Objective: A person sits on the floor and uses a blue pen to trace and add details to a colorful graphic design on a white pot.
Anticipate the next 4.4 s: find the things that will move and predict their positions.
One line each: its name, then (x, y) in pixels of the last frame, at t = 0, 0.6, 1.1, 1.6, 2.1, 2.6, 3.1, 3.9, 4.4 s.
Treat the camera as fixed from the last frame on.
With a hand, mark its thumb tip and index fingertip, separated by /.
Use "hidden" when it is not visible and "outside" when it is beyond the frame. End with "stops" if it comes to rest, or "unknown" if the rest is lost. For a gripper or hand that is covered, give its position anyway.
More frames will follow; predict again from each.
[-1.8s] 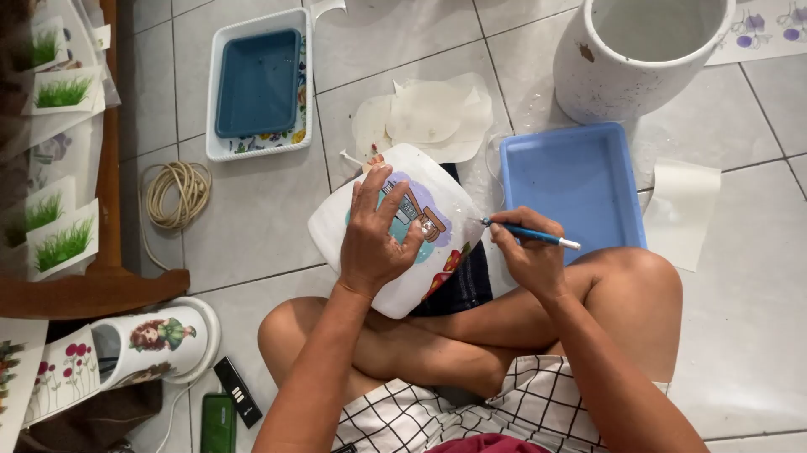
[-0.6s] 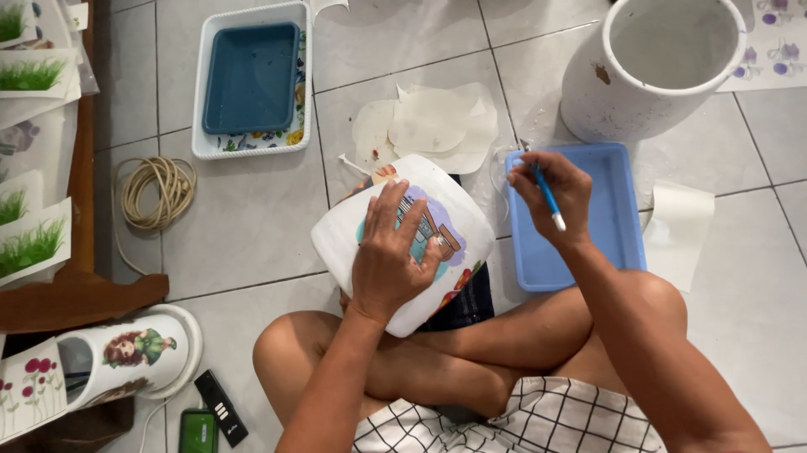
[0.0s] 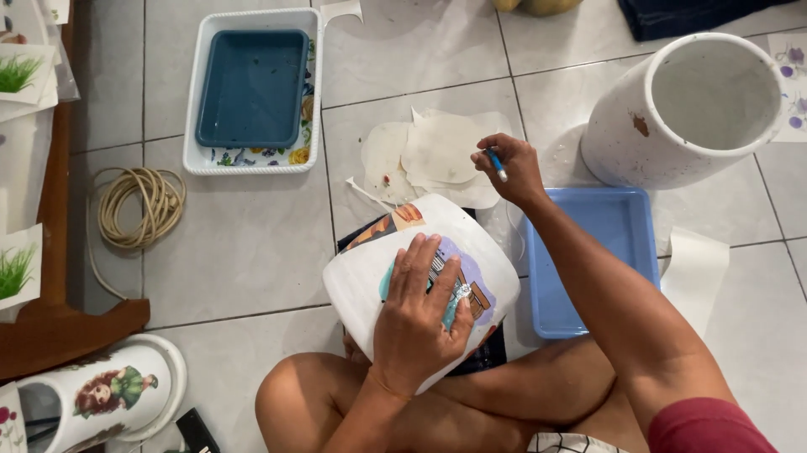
white pot with scales and mushroom decals: (421, 289) (416, 281) (413, 274) (415, 287) (423, 268) (414, 268) (412, 272) (428, 284) (430, 287)
blue pen-style craft knife: (496, 164) (486, 152) (477, 141) (559, 284) (527, 263) (528, 270) (527, 259) (506, 190) (583, 276)
left hand: (459, 298)/(457, 262) (459, 294)/(456, 260) (458, 293)/(454, 258) (437, 267)/(427, 230) (385, 222)/(369, 184) (346, 275)/(358, 258) (370, 285)/(374, 253) (437, 354)/(415, 299) (381, 294)/(391, 257)
right hand: (474, 155)/(479, 152) (461, 166)/(473, 140) (458, 143)/(462, 144) (531, 259)/(534, 246) (488, 250)/(505, 233) (480, 263)/(507, 233) (517, 233)/(503, 229) (474, 179)/(460, 196) (558, 251)/(535, 256)

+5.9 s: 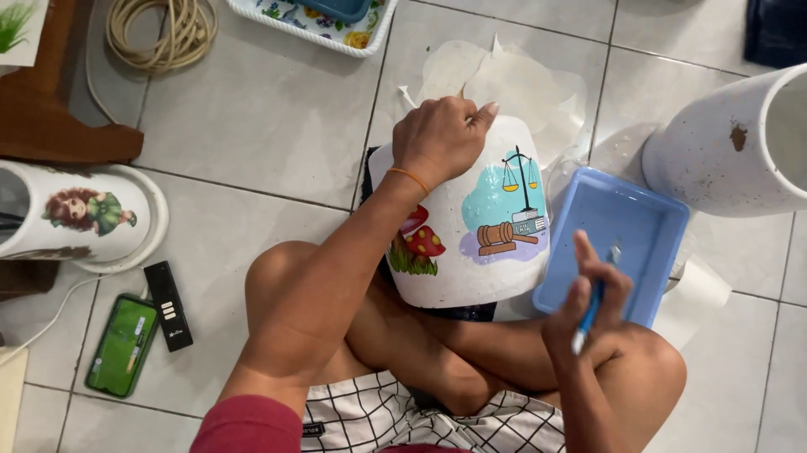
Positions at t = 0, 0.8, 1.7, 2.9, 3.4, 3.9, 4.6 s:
white pot with scales and mushroom decals: (469, 214) (471, 206) (458, 194) stops
blue pen-style craft knife: (593, 305) (563, 282) (509, 314) (491, 317) (484, 314) stops
left hand: (488, 107)/(475, 135) (467, 225)/(399, 133) (454, 251)/(386, 159) stops
right hand: (588, 279)/(588, 269) (555, 261)/(565, 254) (497, 295)/(500, 284) (478, 287)/(484, 287) (469, 283)/(474, 281) stops

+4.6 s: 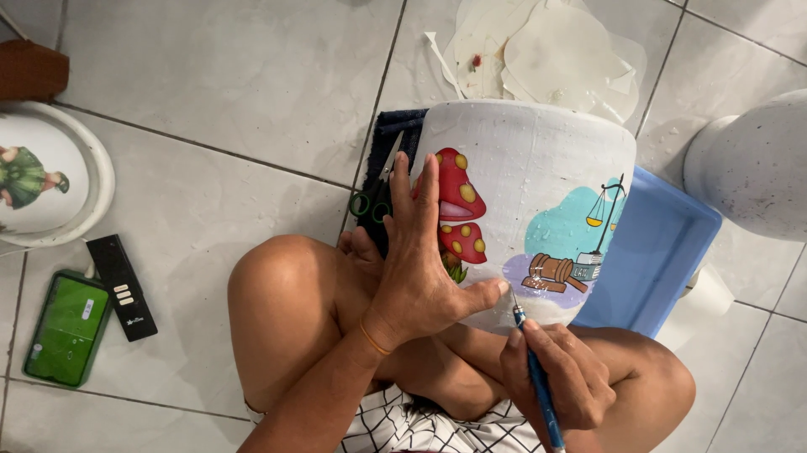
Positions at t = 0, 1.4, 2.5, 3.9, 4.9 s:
white pot with scales and mushroom decals: (521, 211) (519, 212) (520, 211) (522, 233) (576, 238)
blue pen-style craft knife: (536, 372) (557, 376) (607, 364) (563, 392) (697, 262)
left hand: (506, 288)/(429, 156) (507, 296)/(432, 157) (512, 299)/(432, 155) (587, 150)/(536, 145) (547, 230)/(540, 220)
right hand: (519, 326)/(527, 324) (534, 332)/(536, 334) (546, 326)/(558, 318) (586, 366)/(567, 338) (706, 218)/(673, 225)

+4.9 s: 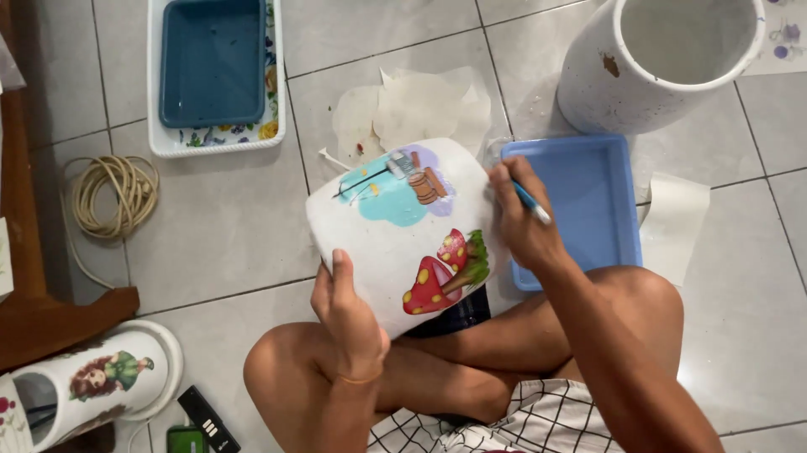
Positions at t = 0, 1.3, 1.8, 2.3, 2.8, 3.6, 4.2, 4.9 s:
blue pen-style craft knife: (526, 198) (574, 217) (520, 293) (502, 283) (500, 282) (491, 293) (473, 297) (495, 297)
left hand: (344, 243)/(360, 236) (439, 276)/(437, 218) (442, 279)/(439, 223) (441, 278)/(437, 222) (440, 277)/(436, 223) (444, 279)/(439, 221) (434, 279)/(439, 222) (433, 280)/(439, 220)
right hand: (502, 167)/(496, 182) (561, 189)/(554, 156) (481, 257)/(487, 249) (464, 253)/(468, 251) (463, 251)/(467, 249) (462, 255)/(465, 255) (453, 258)/(456, 257) (467, 262)/(474, 263)

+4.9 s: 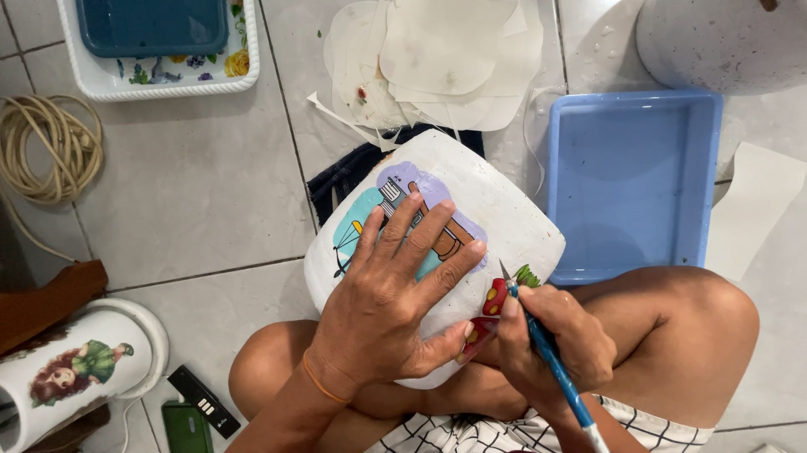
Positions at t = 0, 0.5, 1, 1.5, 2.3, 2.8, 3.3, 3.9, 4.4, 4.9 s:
white pot with scales and mushroom decals: (434, 257) (435, 257) (433, 260) (436, 278) (453, 247) (454, 260) (447, 251) (442, 249) (448, 248) (432, 247)
blue pen-style craft knife: (554, 359) (556, 349) (571, 362) (610, 298) (644, 296) (585, 405) (585, 379) (573, 354) (601, 335) (581, 295)
left hand: (468, 324)/(481, 248) (469, 325)/(482, 249) (470, 323)/(482, 246) (350, 362)/(337, 331) (339, 256)/(367, 228) (370, 201)/(400, 208) (395, 235)/(338, 167) (444, 258)/(394, 169) (349, 231)/(374, 223) (359, 259)/(305, 206)
right hand: (514, 301)/(523, 301) (518, 289)/(526, 291) (537, 301)/(549, 295) (586, 248)/(579, 208) (632, 244)/(606, 264) (582, 357)/(562, 371) (580, 346)/(563, 337) (587, 341)/(598, 284) (603, 290)/(576, 259) (578, 258)/(562, 230)

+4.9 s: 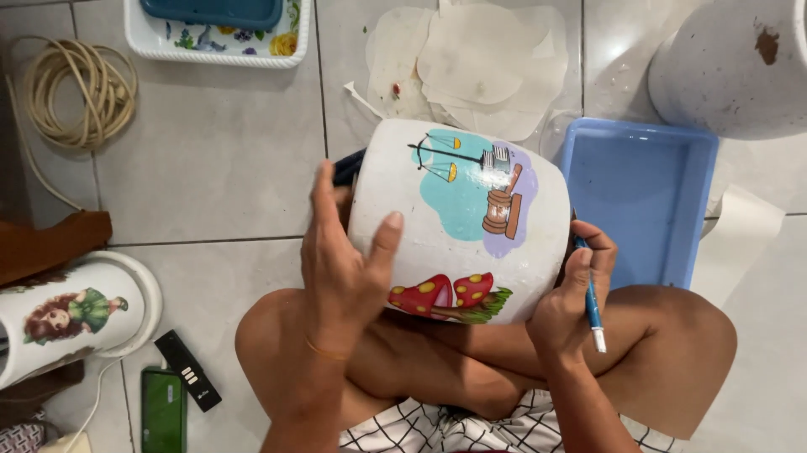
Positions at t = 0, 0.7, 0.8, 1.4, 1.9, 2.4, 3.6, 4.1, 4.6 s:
blue pen-style craft knife: (589, 286) (538, 356) (531, 350) (526, 338) (523, 337) (519, 335) (547, 337) (556, 334) (567, 331)
left hand: (397, 220)/(350, 168) (479, 242)/(434, 151) (479, 243)/(434, 151) (476, 241)/(434, 152) (477, 238)/(434, 152) (481, 234)/(435, 148) stops
right hand: (591, 250)/(576, 227) (512, 307)/(524, 294) (504, 300)/(519, 292) (495, 285)/(502, 285) (496, 282)/(501, 283) (493, 283)/(500, 277) (508, 287)/(518, 283) (514, 290)/(524, 283) (519, 295)/(528, 284)

